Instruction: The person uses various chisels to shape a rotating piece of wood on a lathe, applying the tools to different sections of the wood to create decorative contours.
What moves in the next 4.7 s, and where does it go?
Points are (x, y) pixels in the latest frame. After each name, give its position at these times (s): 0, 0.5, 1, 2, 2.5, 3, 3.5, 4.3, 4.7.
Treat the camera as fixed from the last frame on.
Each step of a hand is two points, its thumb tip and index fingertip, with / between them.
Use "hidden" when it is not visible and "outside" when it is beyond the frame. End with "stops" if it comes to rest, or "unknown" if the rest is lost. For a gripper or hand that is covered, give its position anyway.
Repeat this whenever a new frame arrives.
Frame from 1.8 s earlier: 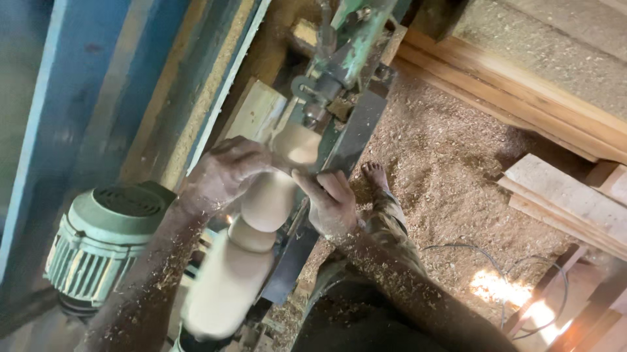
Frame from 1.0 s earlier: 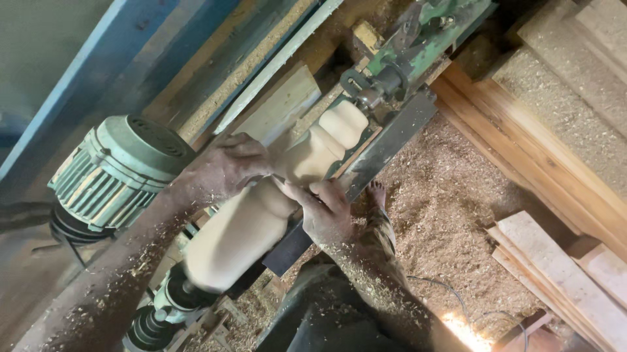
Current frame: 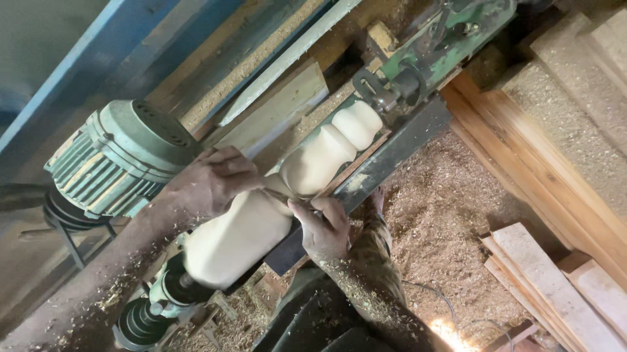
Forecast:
strip of sandpaper: (277, 194) (288, 191) (281, 194) (285, 194) (287, 191) (286, 193) (290, 192) (285, 188) (295, 193)
left hand: (241, 192)/(268, 182) (280, 188)/(271, 175) (280, 193)/(271, 178) (279, 188)/(270, 172) (280, 185)/(270, 169) (280, 185)/(272, 168) (285, 184)/(277, 169) (283, 177)/(277, 164) (266, 184)/(287, 181)
right hand: (298, 211)/(294, 201) (300, 211)/(288, 201) (301, 216)/(288, 205) (306, 217)/(291, 204) (308, 213)/(294, 200) (306, 211)/(293, 200) (304, 209)/(295, 199) (301, 206)/(296, 190) (315, 214)/(308, 199)

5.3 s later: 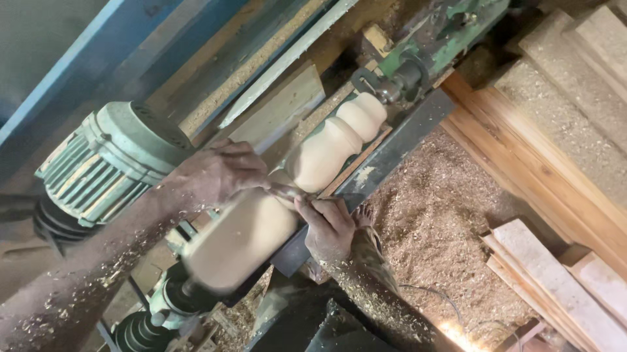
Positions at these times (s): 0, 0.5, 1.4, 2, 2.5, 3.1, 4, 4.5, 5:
strip of sandpaper: (284, 191) (290, 188) (292, 184) (291, 180) (297, 167) (312, 152) (172, 183) hidden hidden
turned wooden leg: (282, 193) (282, 193) (282, 193) (282, 193) (282, 193) (282, 193) (282, 193) (282, 193) (271, 169)
left hand: (258, 193)/(273, 182) (252, 182)/(273, 175) (260, 172)/(276, 169) (248, 178)/(274, 171) (268, 154)/(282, 140) (300, 131)/(295, 127) outside outside unknown
right hand: (304, 205)/(297, 196) (311, 204)/(307, 195) (317, 206)/(310, 190) (313, 200)/(308, 189) (322, 194)/(317, 177) (313, 182)/(318, 162) (219, 233)/(199, 212) outside (271, 192)/(248, 154)

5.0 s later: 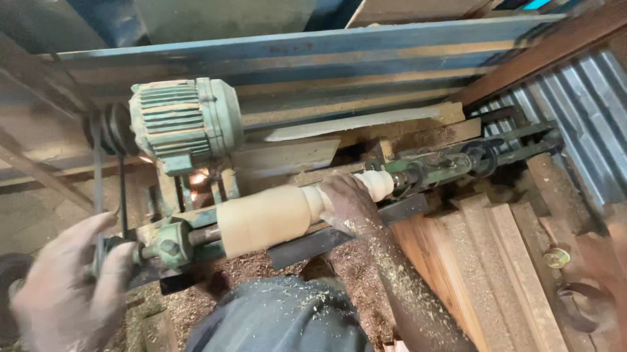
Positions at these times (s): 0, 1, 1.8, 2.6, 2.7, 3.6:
turned wooden leg: (306, 205) (290, 198) (289, 205) (296, 200) (296, 200) (304, 201)
black tailstock handwheel: (480, 158) (480, 158) (480, 158) (465, 156) stops
right hand: (319, 216)/(316, 186) (384, 188)/(366, 157) (355, 241)/(363, 209) (455, 147)/(457, 147) (453, 141)/(455, 143) (452, 135)/(463, 142)

